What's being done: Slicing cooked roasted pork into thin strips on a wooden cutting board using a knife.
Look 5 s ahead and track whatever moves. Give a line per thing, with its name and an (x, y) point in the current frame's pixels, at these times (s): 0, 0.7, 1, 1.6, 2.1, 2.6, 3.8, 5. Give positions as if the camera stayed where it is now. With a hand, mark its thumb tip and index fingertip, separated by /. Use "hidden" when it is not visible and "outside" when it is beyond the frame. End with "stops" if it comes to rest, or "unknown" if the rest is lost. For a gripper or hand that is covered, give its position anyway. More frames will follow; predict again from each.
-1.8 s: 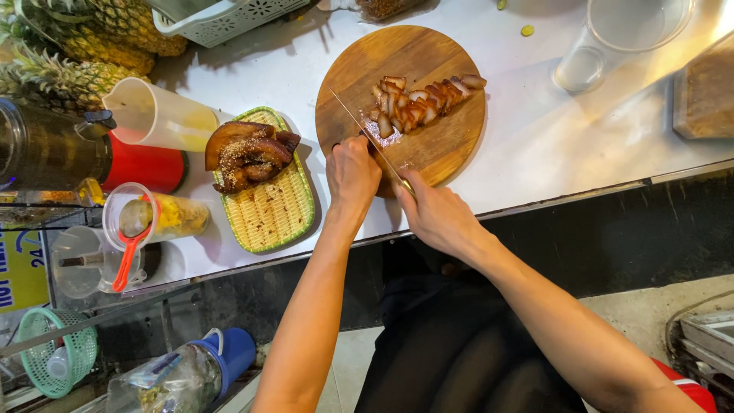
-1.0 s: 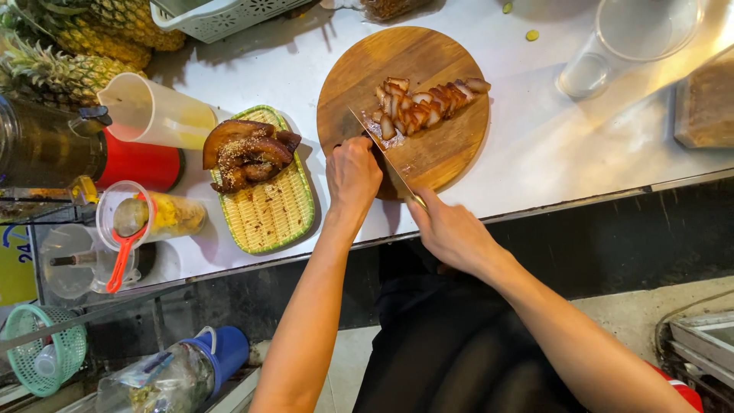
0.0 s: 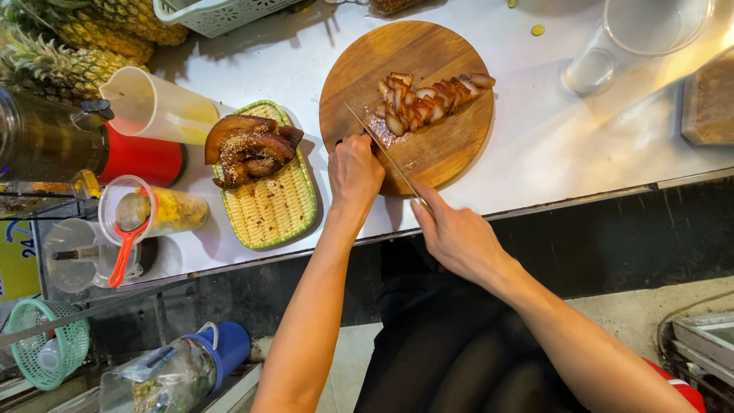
kitchen knife with yellow handle: (389, 158) (392, 158) (380, 145) (386, 155) (394, 163) (400, 169) (377, 148) (391, 154)
right hand: (417, 210)/(418, 182) (420, 208)/(420, 181) (405, 189)/(407, 165) (418, 211)/(419, 182) (423, 215)/(424, 191) (429, 222)/(428, 198) (406, 197)/(408, 172) (421, 205)/(423, 181)

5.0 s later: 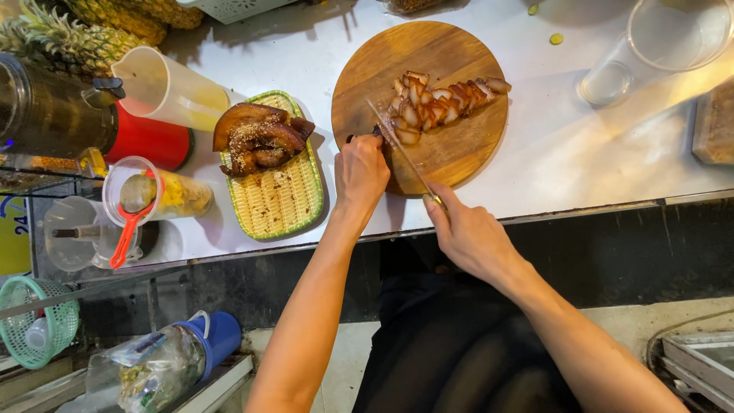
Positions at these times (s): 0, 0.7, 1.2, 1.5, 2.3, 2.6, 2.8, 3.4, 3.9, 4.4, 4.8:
kitchen knife with yellow handle: (403, 153) (381, 137) (389, 146) (389, 152) (401, 169) (383, 144) (398, 163) (384, 139) (394, 151) (381, 141) (383, 147)
right hand: (430, 205)/(433, 181) (410, 190)/(412, 167) (416, 198)/(418, 177) (415, 198)/(418, 176) (428, 223)/(430, 198) (409, 194)/(413, 172) (424, 216)/(428, 193) (409, 187)/(411, 166) (421, 207)/(426, 183) (406, 193)/(409, 170) (409, 198)/(414, 178)

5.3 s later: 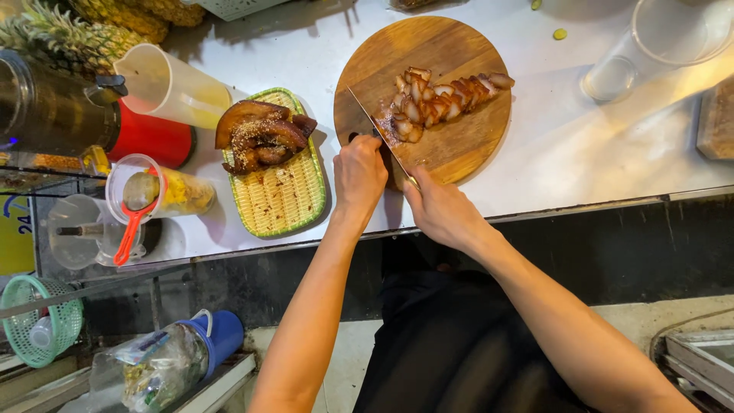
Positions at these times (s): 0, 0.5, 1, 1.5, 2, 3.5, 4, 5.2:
kitchen knife with yellow handle: (383, 138) (394, 151) (383, 144) (379, 137) (386, 147) (380, 145) (396, 165) (406, 145)
left hand: (373, 150)/(380, 144) (368, 150)/(375, 148) (368, 153)/(375, 151) (369, 150)/(376, 146) (370, 150)/(375, 141) (369, 153)/(376, 152) (371, 151)/(376, 145) (386, 144)/(387, 134)
right hand: (408, 185)/(410, 170) (422, 205)/(425, 183) (406, 194)/(411, 173) (404, 186)/(407, 169) (411, 196)/(416, 177) (405, 196)/(409, 174) (420, 215)/(423, 195) (431, 200)/(436, 181)

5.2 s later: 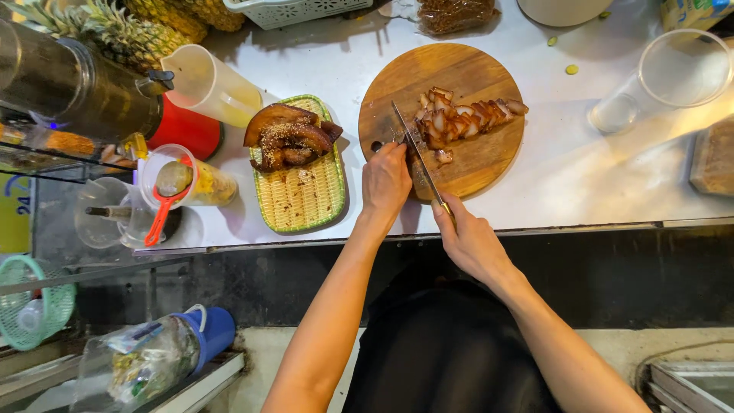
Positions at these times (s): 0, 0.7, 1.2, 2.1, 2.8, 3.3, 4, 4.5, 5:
kitchen knife with yellow handle: (420, 157) (413, 151) (413, 151) (435, 161) (408, 146) (412, 152) (422, 164) (412, 152) (414, 153)
left hand: (401, 155)/(403, 146) (407, 163)/(407, 163) (402, 161)/(408, 159) (406, 161)/(407, 149) (407, 163)/(407, 163) stops
right hand: (438, 210)/(444, 194) (434, 201)/(440, 178) (430, 196)/(437, 177) (449, 215)/(457, 198) (425, 198)/(435, 182) (427, 204)/(435, 187) (438, 215)/(446, 196) (426, 201)/(434, 187) (427, 203)/(436, 188)

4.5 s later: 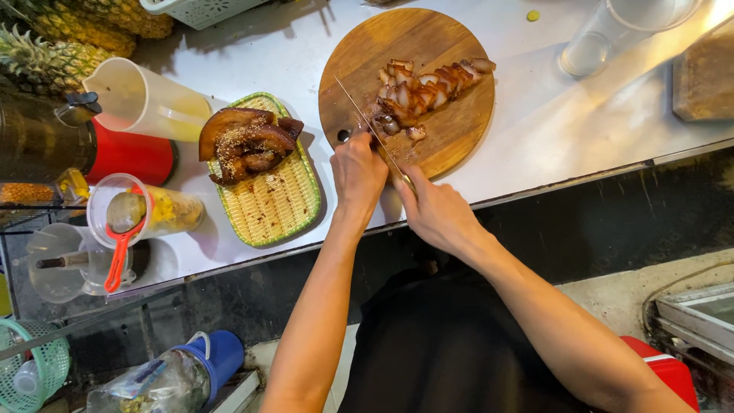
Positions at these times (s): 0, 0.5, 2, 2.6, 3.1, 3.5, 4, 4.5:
kitchen knife with yellow handle: (375, 134) (377, 135) (378, 137) (386, 144) (382, 152) (374, 137) (390, 158) (396, 141)
right hand: (401, 184)/(406, 167) (402, 186)/(409, 168) (403, 188)/(409, 170) (416, 194)/(418, 179) (415, 209)/(418, 184) (404, 190)/(407, 167) (416, 208)/(419, 188) (424, 196)/(428, 177)

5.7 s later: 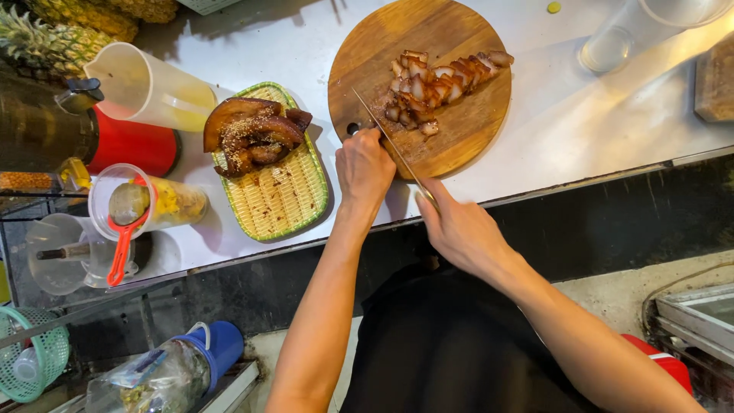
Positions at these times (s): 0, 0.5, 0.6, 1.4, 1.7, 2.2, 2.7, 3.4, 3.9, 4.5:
kitchen knife with yellow handle: (392, 145) (385, 133) (386, 133) (399, 158) (382, 135) (381, 128) (392, 142) (395, 151) (398, 154) (381, 131)
left hand: (378, 143)/(381, 143) (376, 141)/(381, 138) (374, 139)/(377, 129) (384, 139)/(379, 143) (386, 139)/(379, 143) (372, 141)/(378, 141) (372, 145)/(370, 131) (378, 146)/(379, 139) stops
right hand: (420, 201)/(423, 176) (411, 183)/(417, 165) (414, 185)/(419, 168) (432, 213)/(434, 190) (412, 191)/(415, 168) (408, 179)/(412, 160) (427, 196)/(426, 176) (425, 208)/(429, 183) (427, 208)/(430, 185) (407, 178)/(410, 160)

